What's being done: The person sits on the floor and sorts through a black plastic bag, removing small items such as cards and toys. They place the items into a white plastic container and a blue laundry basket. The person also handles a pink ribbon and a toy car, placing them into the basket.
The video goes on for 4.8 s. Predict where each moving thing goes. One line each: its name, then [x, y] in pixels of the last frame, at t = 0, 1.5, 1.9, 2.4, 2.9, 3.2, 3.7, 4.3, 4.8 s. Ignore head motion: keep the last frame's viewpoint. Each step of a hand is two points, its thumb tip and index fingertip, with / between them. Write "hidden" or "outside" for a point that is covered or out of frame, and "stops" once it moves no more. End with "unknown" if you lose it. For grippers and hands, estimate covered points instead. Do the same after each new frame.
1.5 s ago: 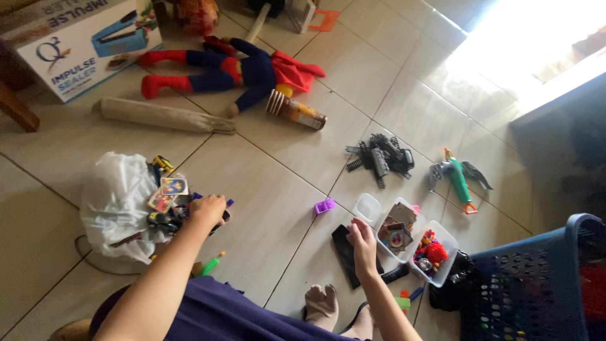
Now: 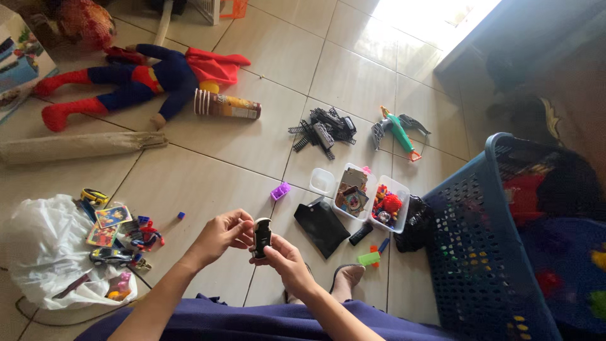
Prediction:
white toy car: [260, 239] outside outside outside outside stops
dark toy car with yellow markings: [112, 256] [112, 256] [112, 256] [112, 256] [112, 256] [112, 256] [112, 256] [112, 256] [172, 200]
left hand: [249, 223]/[252, 228] [322, 214]/[319, 207] [320, 223]/[317, 213] [309, 245]/[312, 229] [282, 265]/[275, 246] [285, 312]/[259, 310] [266, 267]/[261, 260] [72, 224]/[66, 209] [167, 209]/[181, 211]
right hand: [267, 248]/[256, 235] outside outside outside outside [330, 279]/[332, 256] [294, 284]/[284, 283] [279, 270]/[274, 267] [277, 263]/[272, 255]

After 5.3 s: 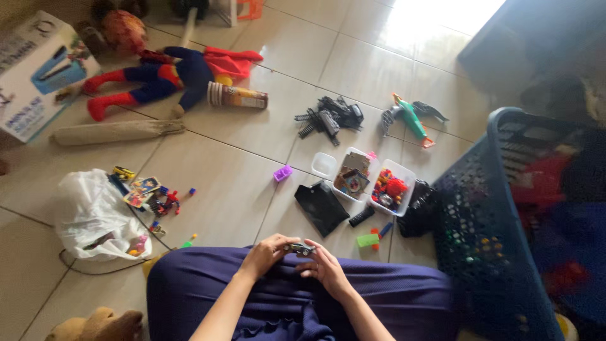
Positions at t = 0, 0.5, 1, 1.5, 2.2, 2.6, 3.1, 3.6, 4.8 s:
dark toy car with yellow markings: [300, 249] [291, 241] [300, 232] [520, 221] hidden hidden hidden hidden hidden
white plastic bag: [95, 216] [95, 216] [95, 216] [95, 216] [95, 216] [95, 216] [152, 203] [162, 210] [162, 210]
left hand: [289, 251]/[297, 237] [283, 252]/[284, 227] [282, 245]/[280, 221] [276, 235]/[276, 220] [198, 200]/[196, 195] [95, 206]/[50, 215] [159, 216]/[133, 201] [227, 184]/[223, 169] [221, 189]/[214, 182]
right hand: [318, 251]/[306, 241] [306, 255]/[301, 236] [304, 245]/[302, 232] [514, 256]/[511, 242] [425, 227]/[419, 207] [319, 244]/[316, 232] [306, 266]/[303, 251] [302, 264]/[299, 254] [298, 264]/[294, 257]

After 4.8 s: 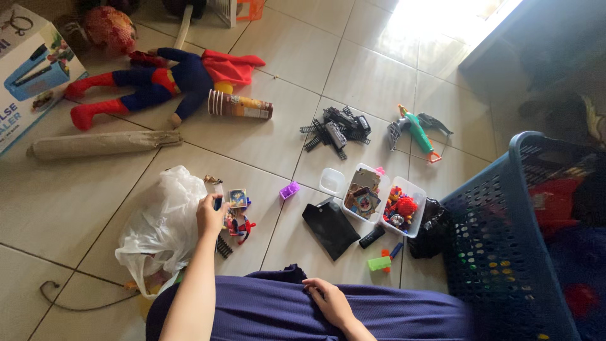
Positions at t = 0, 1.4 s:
blue picture card: [238, 198] [267, 211]
left hand: [227, 204]/[219, 197] [246, 225]/[234, 211]
right hand: [309, 289]/[305, 281] [268, 222]/[268, 220]

